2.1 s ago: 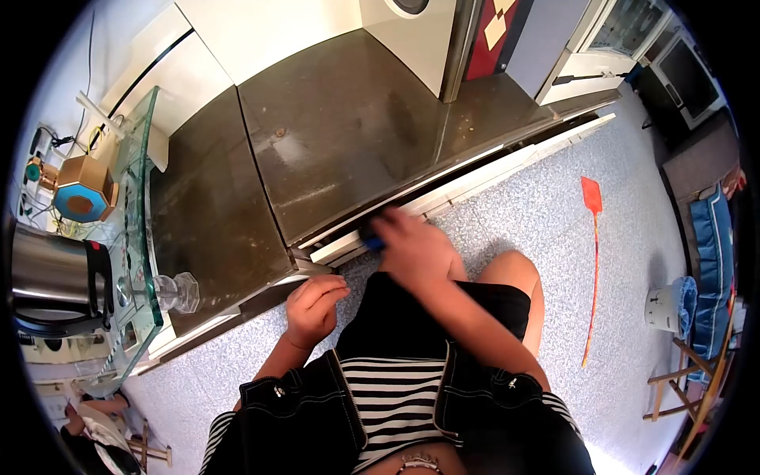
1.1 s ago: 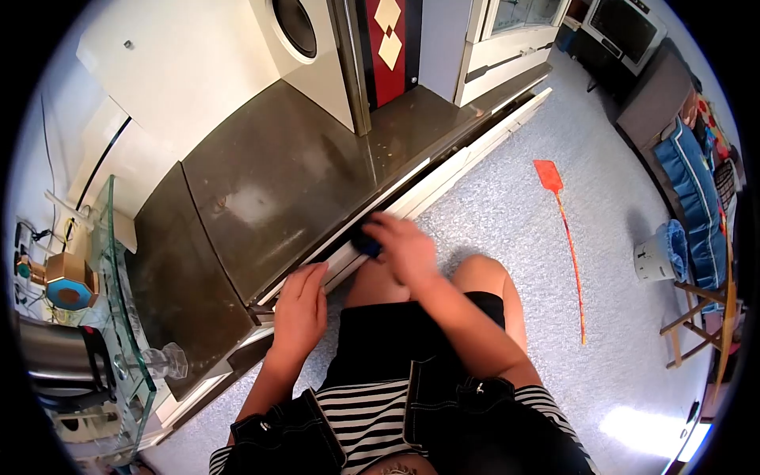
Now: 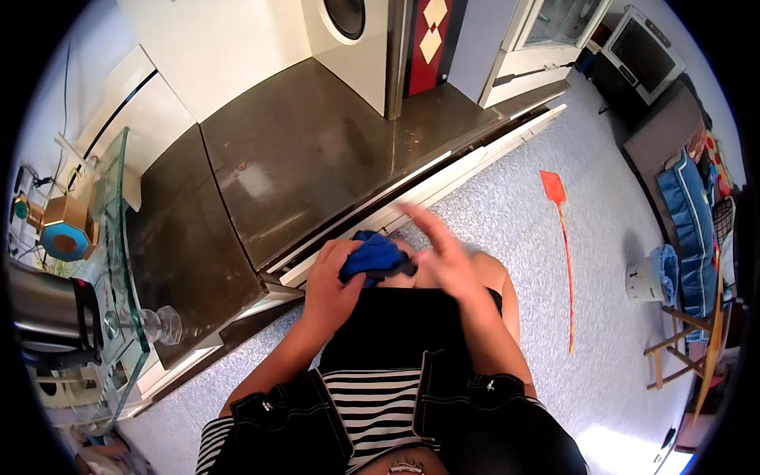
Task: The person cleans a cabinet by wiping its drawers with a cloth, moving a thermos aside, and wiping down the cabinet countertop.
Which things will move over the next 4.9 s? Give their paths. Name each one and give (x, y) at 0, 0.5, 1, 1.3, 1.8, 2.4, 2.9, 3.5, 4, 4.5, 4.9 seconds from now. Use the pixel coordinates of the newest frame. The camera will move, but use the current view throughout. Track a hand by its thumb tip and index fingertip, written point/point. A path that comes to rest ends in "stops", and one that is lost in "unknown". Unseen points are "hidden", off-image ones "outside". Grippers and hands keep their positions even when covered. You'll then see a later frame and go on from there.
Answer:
blue and black cloth: (373, 258) (451, 173) (322, 256) (401, 205) (473, 157) (346, 241) (479, 152) (352, 234) (453, 168) (435, 179) (348, 240)
left hand: (358, 274)/(358, 244) (315, 281)/(320, 263) (313, 288)/(314, 265) (310, 286)/(312, 265) (309, 287)/(314, 271) stops
right hand: (414, 253)/(412, 203) (449, 182)/(457, 163) (328, 275)/(319, 255) (404, 221)/(395, 204) (472, 168)/(471, 153) (355, 257)/(341, 239) (481, 160)/(479, 148) (356, 252)/(349, 235) (453, 179)/(453, 165) (435, 195)/(434, 176) (362, 259)/(349, 243)

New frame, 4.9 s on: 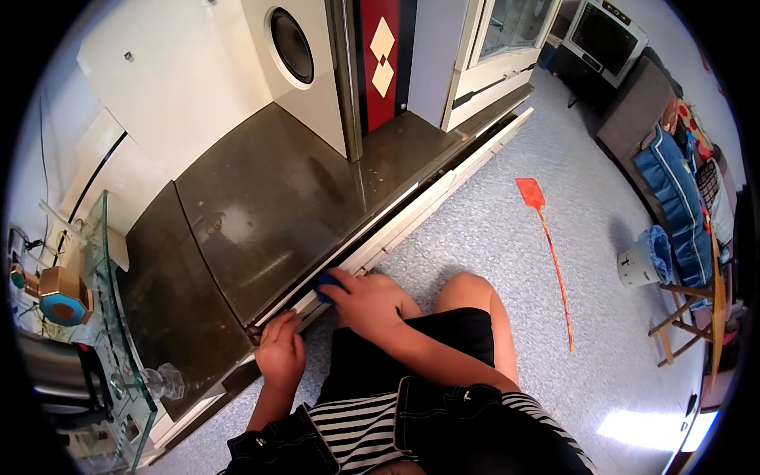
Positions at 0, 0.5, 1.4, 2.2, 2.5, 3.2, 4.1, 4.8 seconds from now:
blue and black cloth: (328, 285) (438, 187) (353, 260) (387, 243) (310, 269) (434, 143) (403, 164) (323, 225)
left hand: (292, 332)/(296, 322) (293, 329)/(298, 320) (294, 333)/(298, 323) (298, 312)/(306, 298) (263, 257)/(260, 238) (266, 259)/(263, 240) stops
right hand: (343, 302)/(329, 289) (442, 197)/(436, 181) (366, 277)/(352, 262) (394, 258)/(385, 237) (319, 286)/(299, 264) (435, 145)/(438, 135) (408, 169)/(405, 155) (331, 243)/(322, 225)

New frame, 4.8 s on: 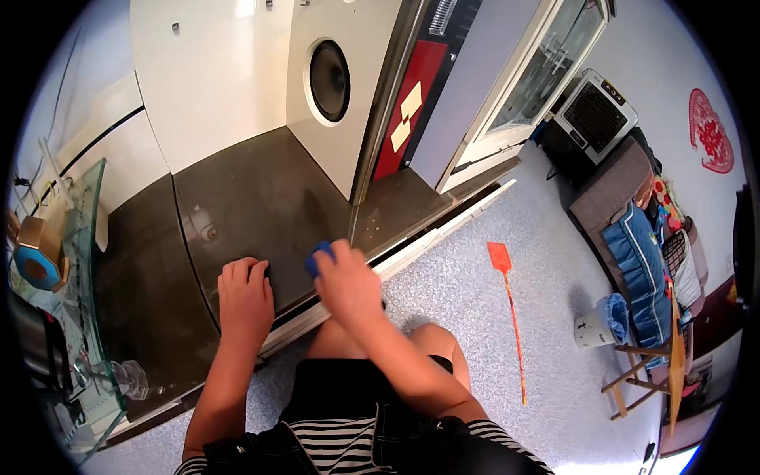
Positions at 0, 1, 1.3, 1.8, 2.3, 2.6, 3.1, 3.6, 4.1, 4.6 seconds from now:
blue and black cloth: (321, 259) (379, 203) (350, 232) (400, 183) (402, 181) (386, 200) (402, 182) (314, 242) (248, 258) (243, 174)
left hand: (265, 281)/(264, 264) (265, 282)/(265, 265) (266, 284)/(265, 266) (266, 282)/(265, 265) (266, 282)/(265, 265) (268, 282)/(266, 265) (266, 282)/(267, 264) (266, 278)/(263, 257) (262, 275)/(257, 237) (264, 177)/(255, 158)
right hand: (325, 278)/(320, 259) (382, 211)/(381, 205) (358, 244)/(349, 229) (403, 183)/(400, 173) (404, 181)/(409, 172) (385, 201)/(380, 191) (404, 182)/(404, 174) (307, 245)/(301, 233) (305, 223)/(318, 195) (316, 223)/(318, 219)

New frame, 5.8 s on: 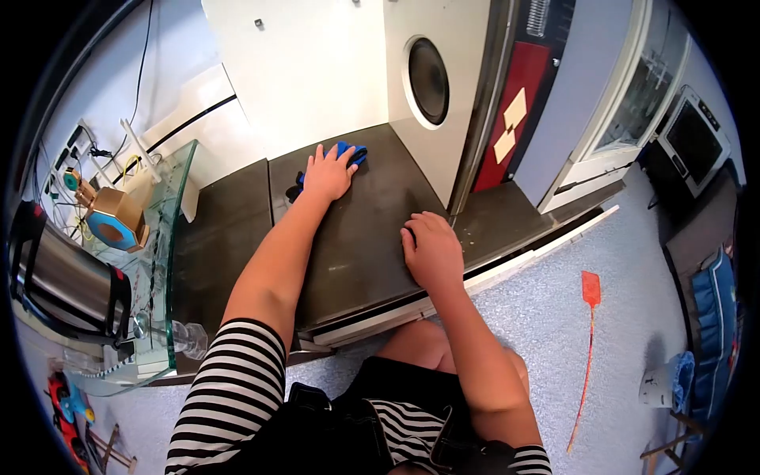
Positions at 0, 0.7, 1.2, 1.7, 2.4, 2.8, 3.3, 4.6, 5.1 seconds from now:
blue and black cloth: (336, 163) (371, 255) (385, 153) (380, 226) (362, 157) (363, 165) (363, 251) (386, 232) (364, 149)
left hand: (356, 166)/(352, 146) (391, 275)/(395, 242) (405, 160)/(400, 143) (407, 247)/(412, 219) (380, 164)/(374, 145) (383, 172)/(377, 152) (380, 270)/(385, 236) (317, 208)/(329, 191) (324, 211)/(329, 195)
right hand: (405, 230)/(411, 226) (419, 222)/(423, 215) (413, 222)/(418, 221) (429, 219)/(433, 207) (413, 222)/(422, 213) (416, 220)/(422, 216) (415, 223)/(421, 219) (378, 242)/(387, 211) (354, 154)/(372, 133)

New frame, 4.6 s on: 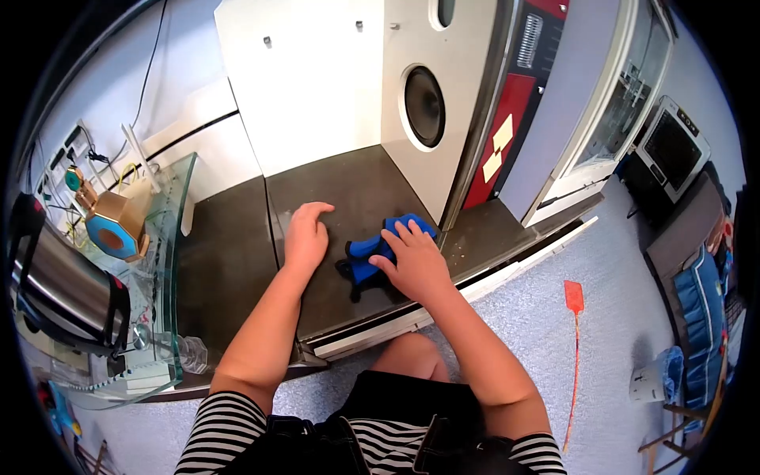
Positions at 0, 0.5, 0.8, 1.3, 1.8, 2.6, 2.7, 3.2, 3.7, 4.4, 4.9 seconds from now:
blue and black cloth: (385, 247) (358, 169) (358, 172) (394, 253) (358, 169) (390, 261) (389, 259) (354, 170) (367, 209) (369, 192) (359, 179)
right hand: (378, 257)/(385, 227) (349, 173)/(365, 153) (352, 179)/(368, 156) (390, 265)/(403, 230) (350, 176)/(366, 156) (387, 275)/(393, 242) (385, 273)/(392, 240) (345, 176)/(359, 158) (363, 217)/(371, 193) (365, 200)/(376, 178) (355, 188)/(364, 168)

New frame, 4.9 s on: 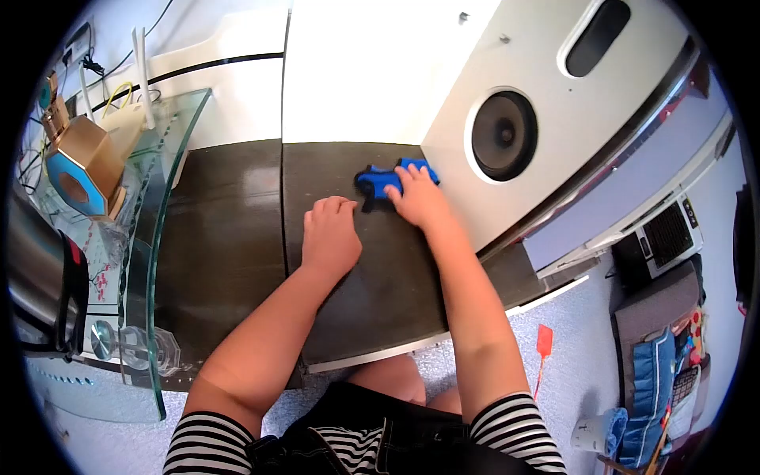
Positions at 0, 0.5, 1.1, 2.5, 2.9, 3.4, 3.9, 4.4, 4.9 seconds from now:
blue and black cloth: (393, 179) (418, 296) (383, 155) (372, 158) (388, 207) (407, 291) (340, 188) (353, 173) (246, 226)
left hand: (345, 224)/(354, 204) (344, 225)/(352, 207) (351, 225)/(350, 202) (362, 212)/(337, 182) (358, 206)/(333, 180) (420, 250)/(420, 235) (341, 185)/(341, 163) (377, 186)/(360, 158) (251, 245)/(243, 211)
right hand: (387, 189)/(401, 168) (412, 314)/(424, 278) (374, 159)/(391, 146) (361, 162)/(375, 147) (370, 222)/(383, 198) (470, 265)/(467, 263) (462, 278)/(465, 279) stops

